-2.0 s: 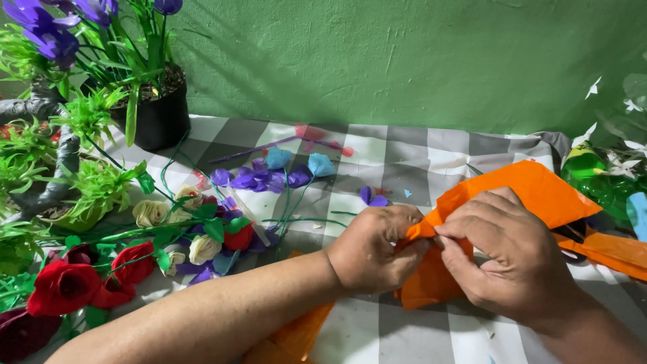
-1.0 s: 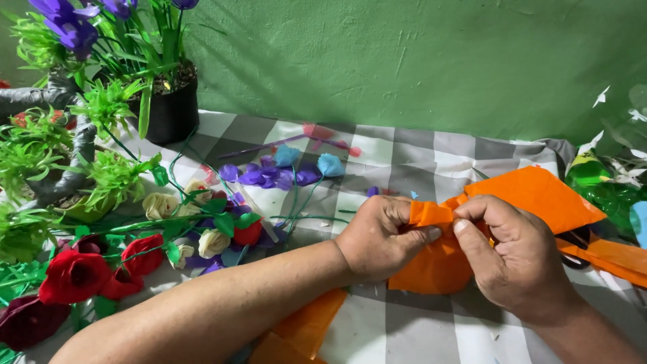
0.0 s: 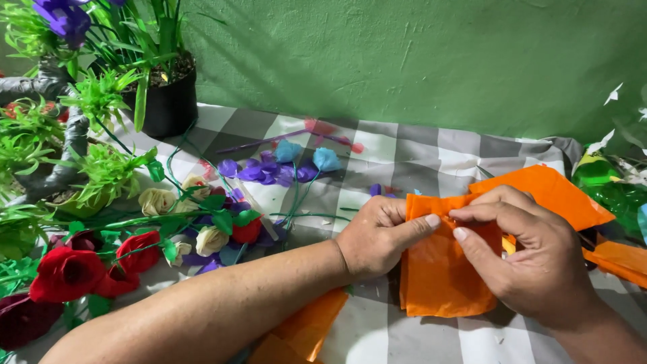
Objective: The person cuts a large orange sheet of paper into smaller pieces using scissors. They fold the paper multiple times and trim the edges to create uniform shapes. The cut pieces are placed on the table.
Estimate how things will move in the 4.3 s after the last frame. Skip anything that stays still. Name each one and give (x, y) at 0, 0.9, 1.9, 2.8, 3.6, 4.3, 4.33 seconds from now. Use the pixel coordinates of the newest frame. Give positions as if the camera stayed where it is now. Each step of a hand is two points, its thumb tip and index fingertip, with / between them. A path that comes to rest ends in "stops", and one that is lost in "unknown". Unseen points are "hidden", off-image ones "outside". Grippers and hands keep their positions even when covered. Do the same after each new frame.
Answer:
folded orange paper sheet: (448, 257) (451, 267) (456, 226) (456, 221) (453, 212) (470, 183) (470, 182)
left hand: (437, 219)/(437, 242) (436, 214)/(409, 241) (424, 211)/(433, 203) (429, 218)/(419, 210) (417, 203)/(420, 183) (432, 228)/(436, 176) (434, 234)/(438, 180)
right hand: (460, 229)/(455, 218) (466, 221)/(459, 221) (496, 214)/(489, 197) (502, 215)/(498, 200) (526, 208)/(500, 172) (501, 196)/(486, 179) (499, 197)/(485, 184)

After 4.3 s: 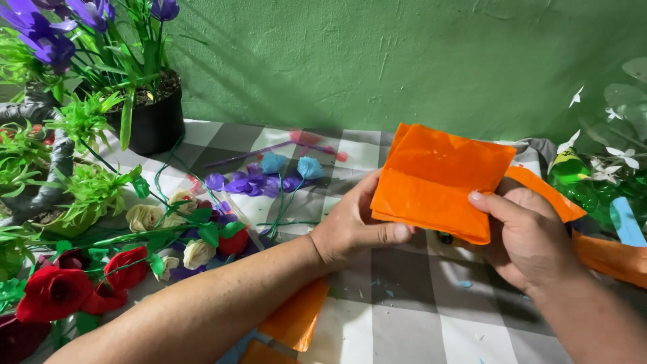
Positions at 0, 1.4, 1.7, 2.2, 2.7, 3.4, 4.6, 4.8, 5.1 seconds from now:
folded orange paper sheet: (443, 183) (446, 194) (434, 196) (435, 202) (441, 224) (447, 228) (422, 240) (426, 236) (423, 233)
left hand: (407, 234)/(412, 183) (380, 214)/(395, 204) (394, 194)/(376, 177) (400, 204)/(394, 194) (388, 205)/(395, 204) (378, 224)/(404, 227) (411, 233)/(392, 241) (418, 232)/(421, 224) (417, 230)/(426, 221)
right hand: (471, 196)/(459, 184) (477, 197)/(473, 182) (469, 197)/(462, 189) (468, 195)/(460, 190) (488, 212)/(484, 202) (501, 216)/(485, 216) (435, 226)/(416, 223) (438, 222)/(422, 211) (443, 222)/(424, 208)

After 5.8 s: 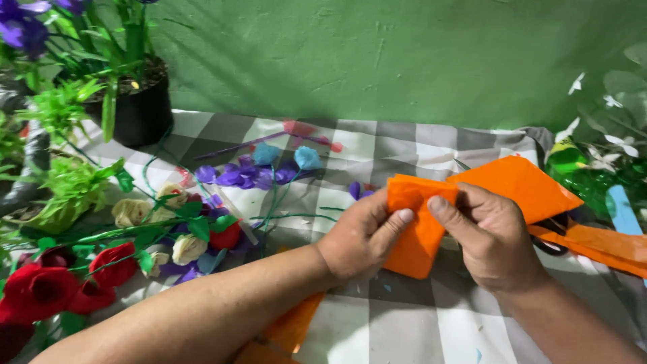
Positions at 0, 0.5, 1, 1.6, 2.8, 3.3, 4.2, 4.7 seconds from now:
folded orange paper sheet: (418, 224) (386, 192) (387, 194) (374, 178) (347, 156) (352, 159) (365, 170) (367, 168)
yellow-handled scissors: (487, 243) (487, 243) (481, 230) (495, 161) (412, 236) (401, 253) (396, 245) (395, 249)
left hand: (411, 216)/(427, 207) (374, 179)/(372, 191) (376, 180)/(381, 188) (364, 165)/(370, 182) (334, 145)/(343, 154) (339, 148)/(347, 157) (356, 159)/(364, 168) (354, 157)/(362, 165)
right hand: (432, 205)/(423, 210) (529, 182)/(535, 194) (483, 262)/(499, 245) (505, 185)/(496, 177) (451, 239)/(404, 235) (414, 290)/(397, 268) (409, 288)/(378, 251) (400, 284)/(386, 262)

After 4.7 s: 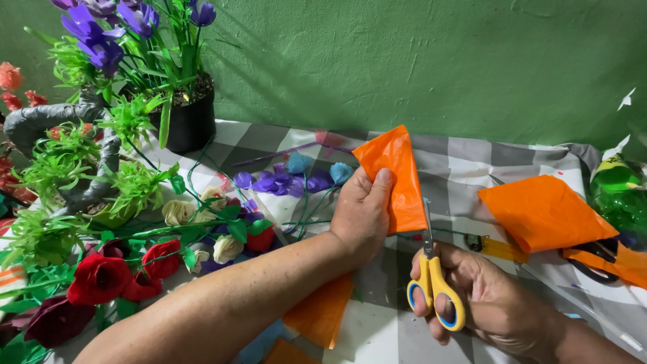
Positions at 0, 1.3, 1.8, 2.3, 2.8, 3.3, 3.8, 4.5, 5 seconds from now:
folded orange paper sheet: (398, 181) (395, 179) (399, 181) (401, 185) (408, 189) (411, 190) (415, 195) (419, 203) (422, 209)
yellow-handled scissors: (430, 263) (445, 257) (446, 257) (452, 259) (466, 250) (464, 245) (473, 240) (480, 233) (482, 232)
left hand: (386, 170)/(394, 177) (381, 169)/(388, 182) (385, 171)/(390, 185) (388, 175)/(394, 189) (395, 180)/(403, 191) (398, 182)/(404, 198) (401, 185)/(410, 199) (412, 191)/(423, 209) (417, 196)/(427, 210)
right hand: (431, 299)/(416, 277) (458, 297)/(413, 273) (450, 299)/(415, 269) (447, 296)/(415, 267) (456, 282)/(421, 262) (452, 272)/(428, 248) (452, 266)/(427, 252) (463, 263)/(437, 249) (461, 262)/(441, 251)

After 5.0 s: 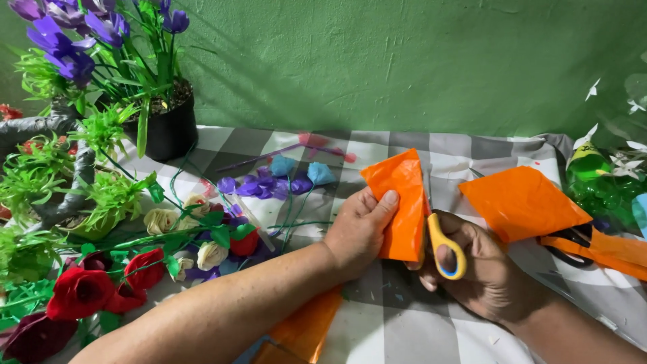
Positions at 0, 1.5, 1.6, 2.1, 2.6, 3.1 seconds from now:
folded orange paper sheet: (402, 205) (418, 220) (422, 221) (440, 240) stops
yellow-handled scissors: (434, 226) (445, 242) (444, 257) stops
left hand: (397, 193)/(407, 206) (406, 202)/(417, 203) (409, 205)/(420, 206) (420, 225)/(427, 221) (401, 233)/(430, 233) (422, 236)/(417, 233)
right hand: (439, 255)/(421, 245) (482, 241)/(468, 233) (474, 221)/(459, 215) (449, 234)/(441, 221) (476, 241)/(459, 245) (473, 236)/(455, 233)

